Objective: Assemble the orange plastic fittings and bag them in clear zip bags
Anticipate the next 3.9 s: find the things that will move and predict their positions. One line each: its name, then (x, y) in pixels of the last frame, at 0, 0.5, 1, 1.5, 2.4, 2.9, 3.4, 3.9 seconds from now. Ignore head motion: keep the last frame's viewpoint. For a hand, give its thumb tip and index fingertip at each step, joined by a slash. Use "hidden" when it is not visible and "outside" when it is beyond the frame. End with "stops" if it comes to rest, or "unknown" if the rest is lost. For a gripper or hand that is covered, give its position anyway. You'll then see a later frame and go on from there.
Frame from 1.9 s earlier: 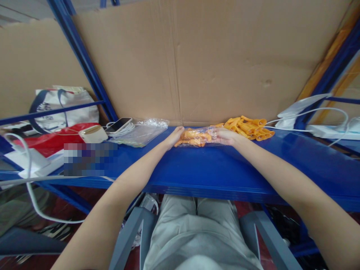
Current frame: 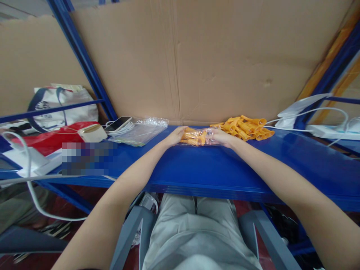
clear zip bag of orange fittings: (196, 137) (194, 137) (195, 142) (194, 147) (194, 145) (196, 146) (194, 146) (193, 145)
right hand: (202, 138)/(200, 133) (205, 130)/(207, 132) (215, 126)/(217, 128) (210, 134)/(217, 139) (209, 129)/(209, 130) (207, 132)/(207, 129) (208, 134)/(209, 133) (209, 132)/(208, 136)

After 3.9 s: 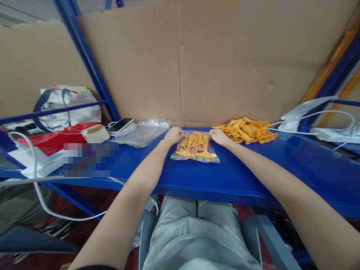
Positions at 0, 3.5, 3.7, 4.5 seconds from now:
clear zip bag of orange fittings: (195, 146) (314, 142) (309, 140) (309, 140)
left hand: (178, 136)/(181, 139) (172, 129)/(172, 120) (168, 133)/(162, 123) (163, 137)/(160, 133)
right hand: (211, 134)/(210, 138) (282, 128)/(285, 124) (276, 124)/(281, 116) (224, 135)/(223, 131)

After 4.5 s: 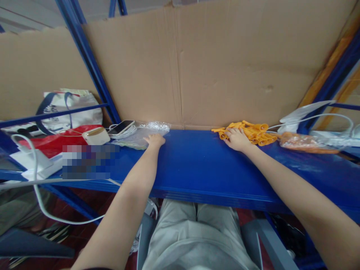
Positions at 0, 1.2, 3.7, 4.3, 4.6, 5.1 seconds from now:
clear zip bag with colorful strip: hidden (153, 130) (193, 139) stops
left hand: (163, 139)/(160, 135) (169, 140)/(168, 132) (164, 138)/(161, 134) (169, 132)/(168, 131) (184, 136)/(179, 133) (184, 138)/(181, 135)
right hand: (224, 138)/(223, 134) (224, 139)/(223, 133) (224, 135)/(226, 131) (230, 132)/(232, 129) (230, 132)/(233, 129) (231, 129)/(232, 127)

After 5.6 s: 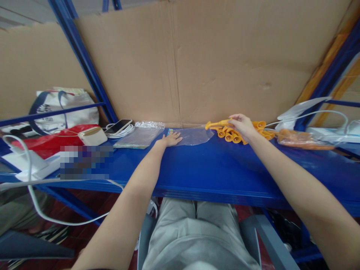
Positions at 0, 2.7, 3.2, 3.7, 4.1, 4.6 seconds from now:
orange plastic fitting: (219, 124) (198, 141) (187, 138) (188, 138) (182, 138) (180, 142)
left hand: (182, 137)/(180, 133) (180, 127)/(182, 133) (178, 126)/(183, 130) (172, 125)/(179, 130) stops
right hand: (227, 121)/(230, 118) (205, 145)/(198, 140) (194, 139)/(190, 139) (197, 142)/(198, 139) (191, 141)/(192, 140) (192, 143)/(189, 141)

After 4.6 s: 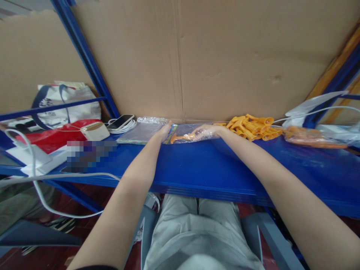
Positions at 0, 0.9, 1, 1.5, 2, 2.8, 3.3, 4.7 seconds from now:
orange plastic fitting: (222, 124) (222, 124) (222, 124) (222, 124) (221, 124) (215, 118) (206, 130) (192, 131)
left hand: (173, 120)/(179, 125) (180, 125)/(180, 125) (183, 126)/(182, 125) (186, 128)/(184, 126) (185, 129)/(184, 126) (181, 129)/(181, 127) (183, 130)/(183, 127) (183, 120)/(189, 122)
right hand: (194, 140)/(191, 138) (194, 139)/(194, 138) (194, 139)/(194, 138) (194, 139)/(192, 139) (217, 124)/(219, 125) (218, 122)/(217, 117) (210, 132)/(206, 130) (199, 133)/(195, 131)

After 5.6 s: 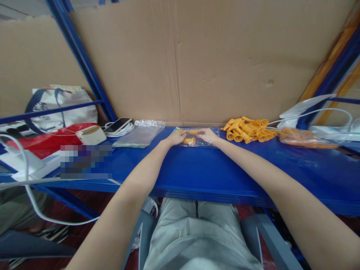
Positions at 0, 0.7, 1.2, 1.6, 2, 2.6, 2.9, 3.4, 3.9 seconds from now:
orange plastic fitting: (231, 134) hidden hidden (220, 132) (220, 119) (209, 133) (201, 134) (204, 133) (203, 131)
left hand: (185, 132)/(187, 132) (183, 133)/(185, 131) (179, 132)/(180, 130) (179, 132)/(179, 130) (180, 132)/(180, 130) (180, 132)/(180, 130) (179, 132)/(180, 130) (181, 130)/(182, 131) (182, 130)/(184, 136)
right hand: (197, 136)/(194, 136) (210, 129)/(208, 130) unknown

